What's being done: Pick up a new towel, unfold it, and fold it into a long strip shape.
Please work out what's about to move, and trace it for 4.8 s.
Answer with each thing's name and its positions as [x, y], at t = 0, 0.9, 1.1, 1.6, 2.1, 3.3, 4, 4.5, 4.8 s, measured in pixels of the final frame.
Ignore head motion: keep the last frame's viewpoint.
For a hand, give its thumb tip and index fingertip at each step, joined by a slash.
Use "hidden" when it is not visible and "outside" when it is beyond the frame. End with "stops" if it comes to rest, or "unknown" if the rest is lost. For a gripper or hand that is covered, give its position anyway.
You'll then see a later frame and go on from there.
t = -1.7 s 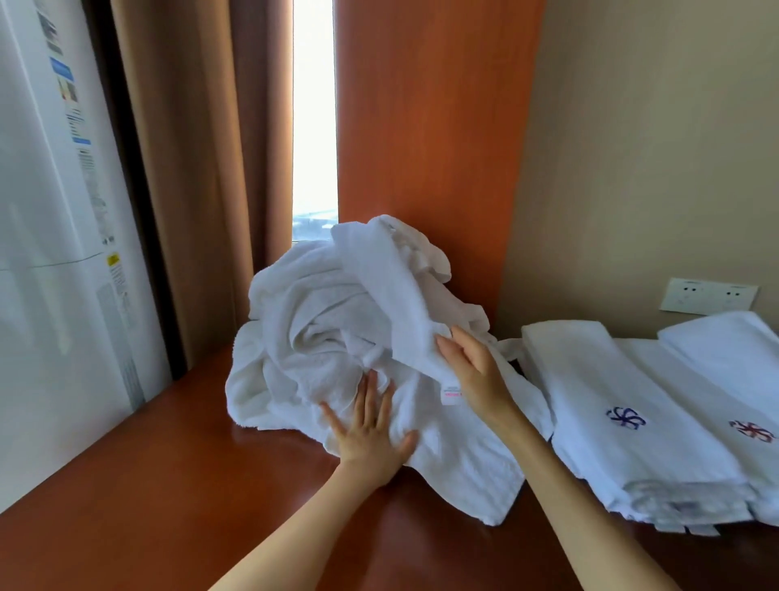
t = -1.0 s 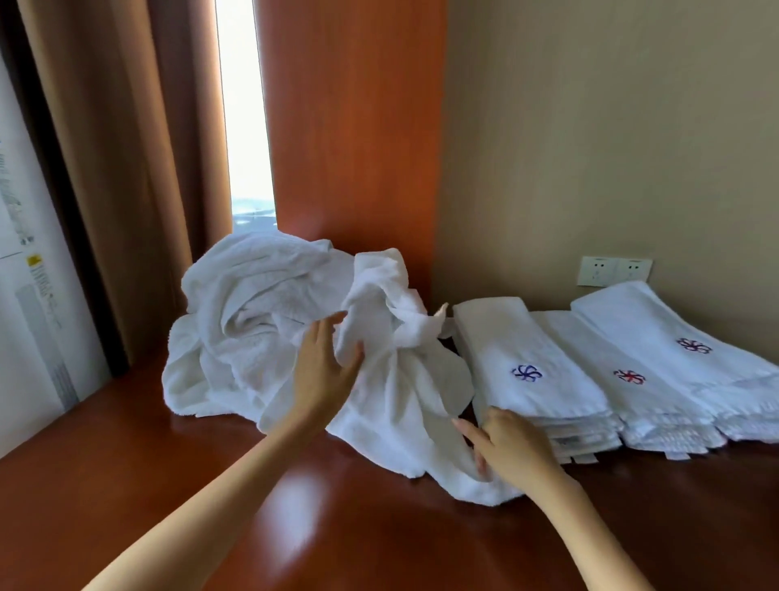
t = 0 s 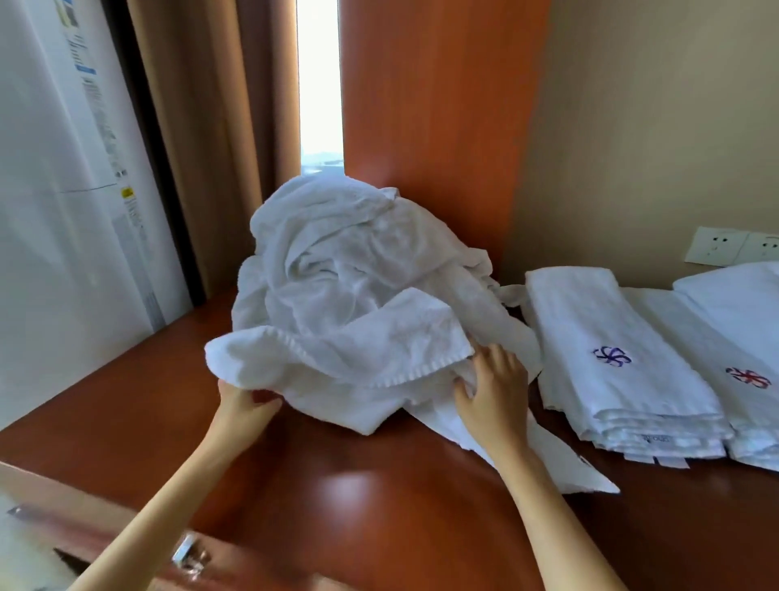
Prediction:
white towel with dark embroidered logo: [402, 366] [368, 435] [370, 470] [385, 399] [341, 425] [353, 421] [362, 427] [382, 496] [374, 473]
left hand: [282, 400]/[282, 378] [265, 339]/[266, 359] [216, 366]/[212, 364] [378, 466]/[401, 402] [236, 393]/[252, 399] [300, 432]/[322, 360] [268, 442]/[345, 401] [446, 479]/[459, 449] [507, 553]/[511, 458]
right hand: [459, 385]/[465, 360] [421, 424]/[439, 440] [425, 452]/[481, 456] [436, 300]/[428, 305] [393, 343]/[394, 325] [506, 376]/[488, 355] [587, 491]/[507, 438] [570, 584]/[548, 549] [520, 460]/[506, 432]

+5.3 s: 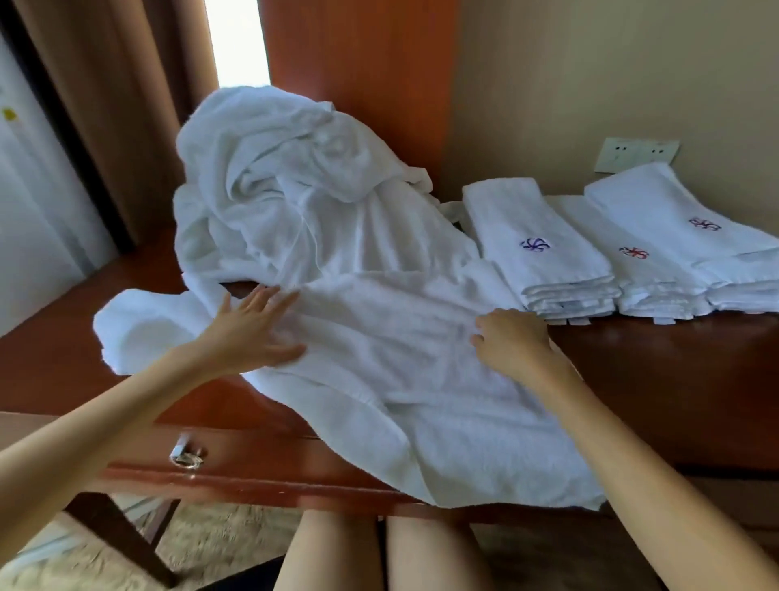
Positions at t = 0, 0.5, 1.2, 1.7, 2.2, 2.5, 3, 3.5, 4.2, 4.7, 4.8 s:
white towel with dark embroidered logo: [359, 359] [358, 383] [341, 370] [354, 390] [346, 387] [351, 389] [352, 387] [306, 390] [330, 385] [343, 388] [343, 388]
left hand: [305, 345]/[300, 286] [124, 408]/[135, 390] [46, 371]/[38, 310] [110, 313]/[108, 282] [79, 302]/[86, 297] [72, 337]/[71, 336] [164, 323]/[143, 318] [278, 305]/[279, 268] [400, 294]/[388, 274] [394, 295]/[407, 260] [395, 297]/[405, 279]
right hand: [474, 327]/[476, 320] [221, 329]/[222, 321] [202, 270]/[199, 268] [219, 321]/[217, 322] [199, 339]/[199, 345] [220, 338]/[209, 334] [219, 329]/[203, 309] [358, 285]/[342, 274] [430, 282]/[440, 259] [450, 287]/[451, 258] [452, 286]/[454, 266]

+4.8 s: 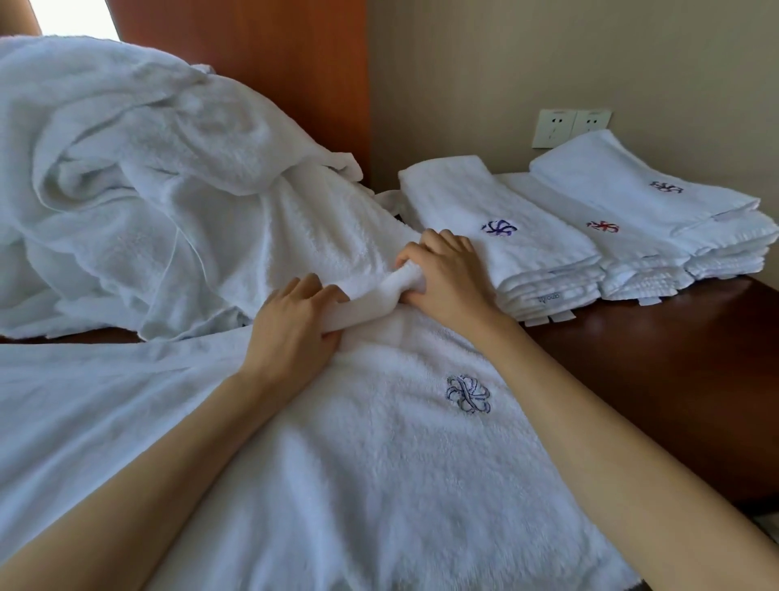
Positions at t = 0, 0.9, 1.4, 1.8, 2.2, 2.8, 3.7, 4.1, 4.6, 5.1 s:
white towel with dark embroidered logo: [274, 463] [258, 523] [252, 537] [261, 519] [259, 518] [274, 475] [257, 481] [245, 493] [242, 500] [217, 500]
left hand: [331, 321]/[341, 293] [373, 412]/[415, 371] [362, 448]/[432, 426] [379, 435]/[425, 416] [11, 458]/[60, 400] [14, 375]/[45, 345] outside outside outside [8, 392]/[39, 350]
right hand: [405, 293]/[404, 268] [556, 396]/[508, 363] [566, 401]/[509, 394] [421, 397]/[397, 362] [428, 366]/[409, 340] [121, 407]/[149, 366] [112, 474]/[29, 443] [6, 533]/outside outside/[10, 449] [149, 436]/[168, 353]

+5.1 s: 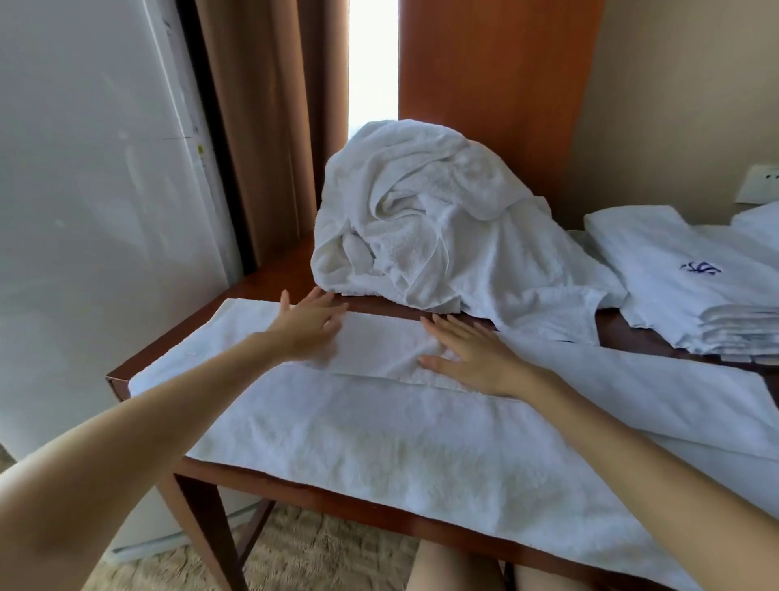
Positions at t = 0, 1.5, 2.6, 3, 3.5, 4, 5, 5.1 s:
white towel with dark embroidered logo: [438, 420] [468, 419] [500, 399] [504, 397] [496, 370] [493, 376] stops
left hand: [338, 317]/[347, 299] [717, 563]/outside [679, 451]/[678, 403] [574, 390]/[590, 395] [590, 320]/[585, 323] [587, 336]/[587, 323] [233, 373]/[246, 368] [230, 322]/[247, 316]
right hand: [419, 358]/[424, 314] [664, 371]/[648, 346] outside/[765, 378] [753, 408]/outside outside [631, 349]/[620, 330] [391, 363]/[381, 362] [381, 352]/[382, 337]

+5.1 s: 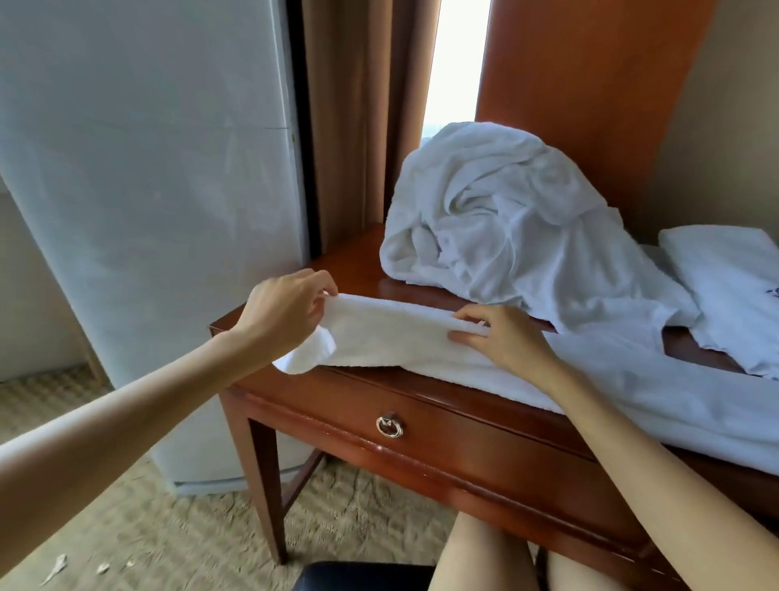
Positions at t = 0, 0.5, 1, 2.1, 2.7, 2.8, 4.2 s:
white towel with dark embroidered logo: [548, 372] [538, 369] [524, 362] [514, 374] [552, 380] [527, 375] [516, 372]
left hand: [321, 290]/[334, 288] [329, 350]/[324, 289] [316, 313]/[309, 324] [339, 317]/[333, 290] [408, 322]/[424, 296] [506, 357]/[519, 330] [745, 426]/[706, 366]
right hand: [446, 335]/[447, 323] [456, 331]/[442, 300] [404, 302]/[402, 303] [401, 307]/[408, 301] [537, 340]/[525, 330] [563, 352]/[553, 338] [753, 384]/[733, 360]

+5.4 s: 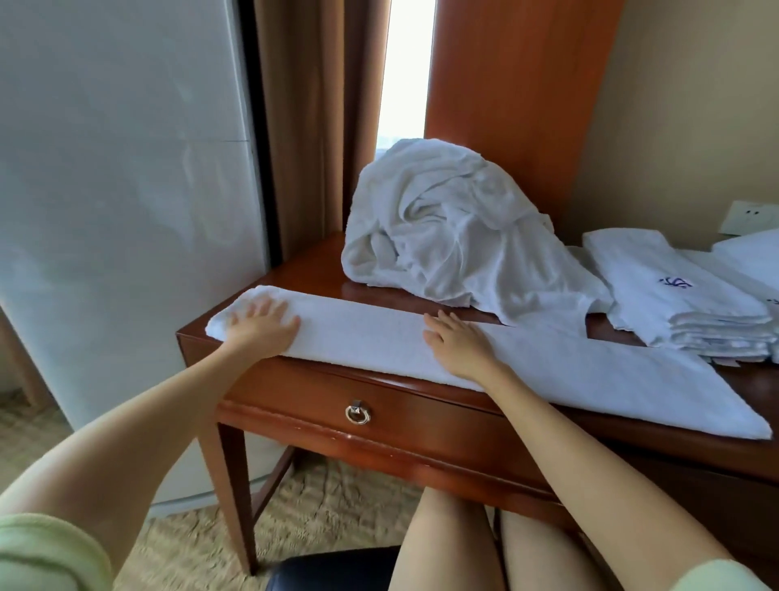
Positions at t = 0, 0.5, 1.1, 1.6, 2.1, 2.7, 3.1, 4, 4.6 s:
white towel with dark embroidered logo: [469, 353] [486, 355] [506, 356] [583, 358] [593, 371] [598, 376] [589, 374] [589, 382] [590, 302]
left hand: [295, 314]/[282, 298] [259, 315]/[225, 311] [472, 290]/[464, 253] [536, 375]/[552, 307] [535, 384]/[551, 331] [553, 333]/[540, 308] [521, 351]/[517, 320] [500, 349]/[479, 349] [487, 305]/[476, 283]
right hand: [429, 331]/[427, 313] [428, 330]/[427, 313] [481, 239]/[443, 268] [670, 328]/[653, 307] [716, 376]/[751, 322] [648, 338]/[639, 298] [552, 346]/[557, 328] [686, 377]/[724, 365] [733, 351]/[741, 282]

